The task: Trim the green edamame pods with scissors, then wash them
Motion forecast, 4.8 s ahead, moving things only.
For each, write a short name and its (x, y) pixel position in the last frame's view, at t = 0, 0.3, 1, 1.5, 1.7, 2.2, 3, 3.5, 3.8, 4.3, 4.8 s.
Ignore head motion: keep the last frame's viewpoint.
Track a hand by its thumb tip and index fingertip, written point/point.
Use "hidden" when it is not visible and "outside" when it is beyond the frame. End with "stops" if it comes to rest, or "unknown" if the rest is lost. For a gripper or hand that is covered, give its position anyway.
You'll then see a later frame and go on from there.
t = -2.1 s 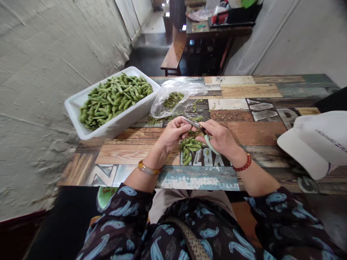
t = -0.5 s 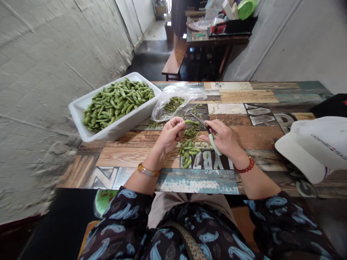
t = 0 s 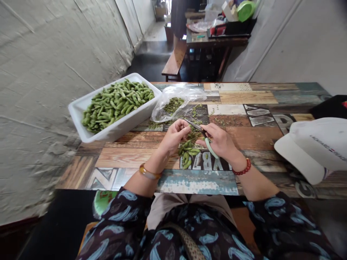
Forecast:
handful of green edamame pods: (186, 130) (184, 130) (185, 131) (182, 127) (183, 128) (184, 128) (178, 133) (180, 132) (181, 131) (183, 129) (177, 127)
left hand: (194, 128)/(187, 129) (195, 130)/(192, 132) (195, 132)/(191, 137) (191, 127)/(186, 127) (193, 129)/(189, 129) (193, 129)/(189, 129) (186, 123)/(183, 128) (191, 145)/(189, 144) (190, 145)/(190, 145) (190, 126)/(185, 128) (188, 125)/(184, 126)
right hand: (197, 142)/(197, 129) (197, 142)/(197, 131) (197, 144)/(196, 132) (197, 143)/(197, 129) (196, 144)/(196, 129) (195, 146)/(196, 130) (200, 137)/(202, 125) (200, 136)/(201, 126) (200, 135)/(201, 125) (199, 139)/(200, 126) (196, 145)/(195, 130)

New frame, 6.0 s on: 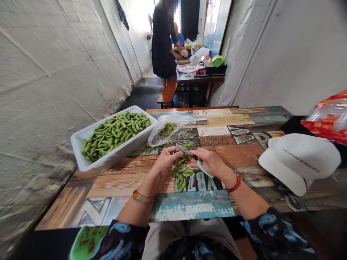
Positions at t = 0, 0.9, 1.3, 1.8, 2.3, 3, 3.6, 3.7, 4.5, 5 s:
scissors with mint-green handles: (194, 157) (196, 154) (196, 155) (195, 154) (194, 156) (195, 153) (199, 151) (198, 150) (197, 152) (197, 153)
left hand: (185, 153)/(183, 155) (183, 149)/(181, 148) (181, 148)/(180, 148) (184, 151)/(182, 149) (184, 151)/(182, 152) (181, 150)/(178, 150) (178, 154)/(181, 154) (181, 157)/(185, 159) (184, 150)/(179, 154) (183, 148)/(185, 151)
right hand: (192, 165)/(189, 154) (191, 160)/(190, 149) (191, 161)/(190, 151) (192, 164)/(189, 151) (191, 163)/(188, 152) (191, 160)/(190, 150) stops

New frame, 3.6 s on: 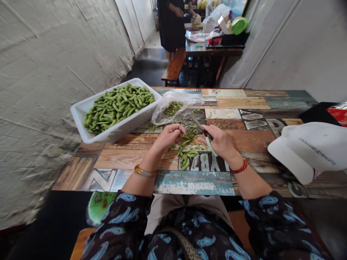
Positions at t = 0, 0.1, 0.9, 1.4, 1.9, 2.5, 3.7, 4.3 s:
left hand: (183, 134)/(186, 134) (185, 137)/(189, 139) (189, 130)/(184, 133) (188, 127)/(189, 131) (187, 127)/(185, 129) (188, 129)/(185, 129) (190, 132)/(186, 134) (187, 127)/(183, 127)

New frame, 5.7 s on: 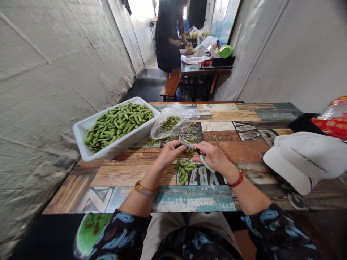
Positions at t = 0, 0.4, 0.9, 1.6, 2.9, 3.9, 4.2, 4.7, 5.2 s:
scissors with mint-green handles: (197, 150) (197, 151) (200, 146) (200, 145) (200, 145) (200, 144) (201, 144) (204, 143) (199, 144)
handful of green edamame pods: hidden hidden hidden hidden hidden (190, 164) (188, 157) (178, 148) (179, 144)
left hand: (189, 146)/(189, 149) (188, 145)/(187, 150) (180, 143)/(179, 144) (184, 142)/(185, 145) (135, 108)/(138, 109) (185, 164)/(185, 165) (186, 158)/(188, 158) (182, 145)/(180, 146) (182, 145)/(182, 145)
right hand: (194, 158)/(191, 147) (194, 158)/(192, 148) (196, 153)/(196, 143) (196, 151)/(196, 141) (196, 152)/(196, 140) (196, 151)/(196, 140) (196, 150)/(197, 139) (197, 149)/(198, 137) (194, 152)/(194, 141)

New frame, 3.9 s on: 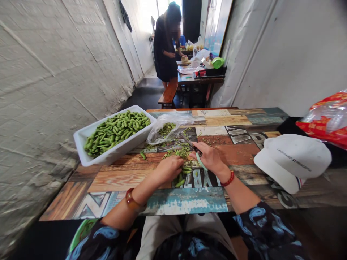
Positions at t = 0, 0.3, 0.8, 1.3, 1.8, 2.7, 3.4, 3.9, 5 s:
scissors with mint-green handles: (194, 148) (195, 148) (197, 147) (193, 149) (191, 152) (189, 155) stops
handful of green edamame pods: (185, 168) (183, 161) (173, 153) (174, 149) (173, 148) (171, 151) (173, 152) (173, 150) (174, 153)
left hand: (180, 168)/(180, 169) (181, 162)/(183, 162) (176, 149)/(175, 150) (176, 149)/(177, 149) (176, 148)/(175, 148) (178, 151)/(176, 151) (179, 153)/(178, 153) (176, 151)/(174, 151) (179, 151)/(179, 151)
right hand: (190, 155)/(190, 144) (190, 154)/(191, 143) (191, 153)/(192, 142) (188, 156)/(188, 145) (186, 159)/(185, 147) (186, 163)/(183, 150) (183, 164)/(181, 152) (186, 160)/(183, 150) (185, 163)/(182, 150)

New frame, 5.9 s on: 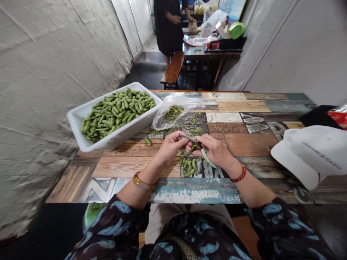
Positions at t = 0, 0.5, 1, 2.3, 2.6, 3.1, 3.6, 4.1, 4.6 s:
scissors with mint-green handles: (199, 144) (208, 136) (205, 137) (200, 143) (200, 144) (202, 141) (200, 142) (201, 144) (203, 141)
left hand: (191, 139)/(189, 140) (184, 136)/(184, 135) (194, 148)/(194, 147) (191, 140)/(190, 138) (190, 139)/(187, 140) (185, 135)/(181, 134) (190, 139)/(184, 139) (189, 139)/(185, 138) (184, 134)/(180, 135)
right hand: (194, 153)/(192, 140) (201, 144)/(202, 132) (200, 144)/(200, 133) (193, 154)/(193, 140) (194, 152)/(193, 140) (196, 150)/(196, 136) (194, 153)/(194, 137) (196, 153)/(195, 140) (197, 148)/(197, 137)

